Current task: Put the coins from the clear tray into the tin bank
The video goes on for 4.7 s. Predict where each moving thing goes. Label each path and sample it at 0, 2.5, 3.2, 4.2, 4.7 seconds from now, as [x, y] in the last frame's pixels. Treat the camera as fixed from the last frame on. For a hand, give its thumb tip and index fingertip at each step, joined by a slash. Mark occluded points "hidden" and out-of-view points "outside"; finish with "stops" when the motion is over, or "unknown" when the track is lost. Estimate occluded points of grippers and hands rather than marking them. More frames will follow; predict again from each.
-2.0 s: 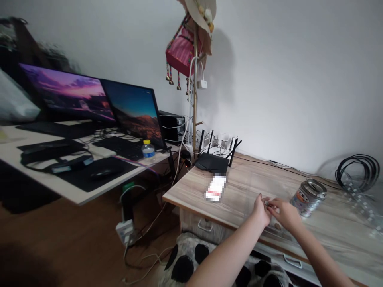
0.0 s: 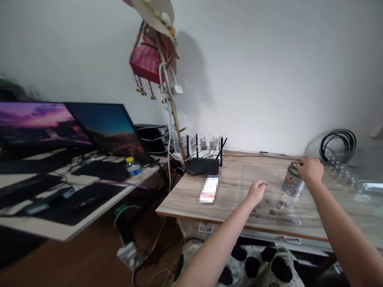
handful of coins: hidden hidden [255, 193] [240, 193] [238, 194]
left hand: [265, 187]/[270, 186] [278, 208]/[280, 207] [256, 187]/[258, 187] [240, 188]/[242, 185] [238, 189]/[240, 186]

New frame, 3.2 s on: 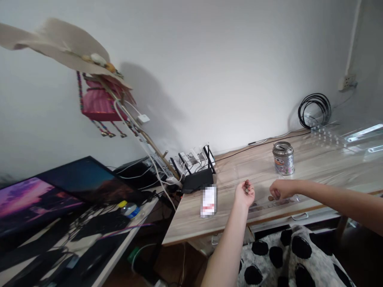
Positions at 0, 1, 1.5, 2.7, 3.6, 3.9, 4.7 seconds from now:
handful of coins: [247, 189] [231, 196] [230, 198] [232, 201] [240, 199] [244, 192] [247, 171]
gold coin: hidden hidden hidden [267, 198] [267, 199] [270, 185] [278, 148]
left hand: [247, 183]/[247, 182] [230, 191]/[231, 187] [228, 193]/[229, 189] [232, 196]/[232, 192] [239, 193]/[240, 190] [243, 187]/[244, 184] [248, 169]/[251, 169]
right hand: [284, 205]/[278, 201] [250, 211]/[246, 209] [246, 211]/[243, 210] [245, 197]/[243, 196] [274, 201]/[270, 200] [275, 199]/[273, 197] [282, 146]/[284, 150]

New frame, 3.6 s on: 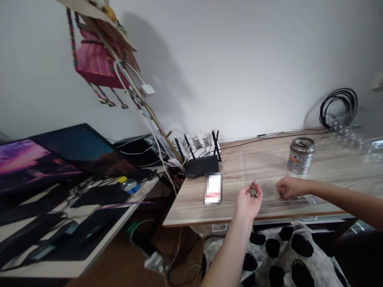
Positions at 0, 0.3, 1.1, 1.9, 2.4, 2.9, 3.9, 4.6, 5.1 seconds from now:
handful of coins: [253, 192] [256, 185] [260, 164] [261, 166] [262, 168] stops
gold coin: [282, 196] [287, 182] [301, 142] hidden hidden hidden hidden hidden hidden
left hand: [252, 186]/[254, 183] [256, 180]/[258, 177] [262, 161]/[265, 162] [263, 162]/[268, 164] [265, 162]/[268, 165] [266, 168]/[269, 165] [262, 165]/[265, 166] [263, 159]/[265, 164] [264, 166]/[265, 164]
right hand: [288, 199]/[282, 196] [289, 197]/[286, 194] [304, 142]/[305, 146] [272, 151]/[270, 151] [285, 142]/[284, 141] [287, 143]/[285, 142] [288, 144]/[288, 142] [262, 163]/[261, 166] [302, 141]/[303, 140]

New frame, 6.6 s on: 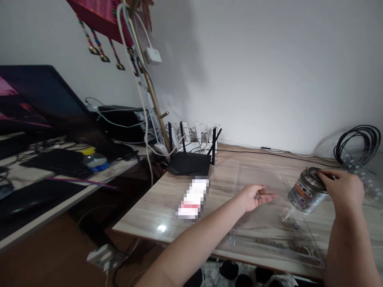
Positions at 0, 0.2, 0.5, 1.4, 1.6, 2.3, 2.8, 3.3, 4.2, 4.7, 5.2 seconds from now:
handful of coins: hidden hidden hidden hidden hidden hidden hidden hidden [273, 202] [266, 189] [265, 193]
left hand: [263, 187]/[269, 187] [257, 178]/[269, 187] [258, 178]/[270, 188] [253, 173]/[268, 182] [260, 178]/[270, 185] [298, 232]/[301, 229] [287, 234]/[290, 234] [271, 244]/[278, 248] [275, 199]/[279, 199] [273, 182]/[272, 184] [267, 188]/[273, 190]
right hand: [319, 172]/[322, 171] [291, 178]/[289, 174] [277, 184]/[275, 183] [263, 195]/[261, 194] [315, 174]/[320, 173] [323, 169]/[319, 165] [306, 208]/[303, 209] [316, 249]/[309, 252] [325, 174]/[324, 175] [290, 175]/[288, 178] [308, 174]/[304, 172]

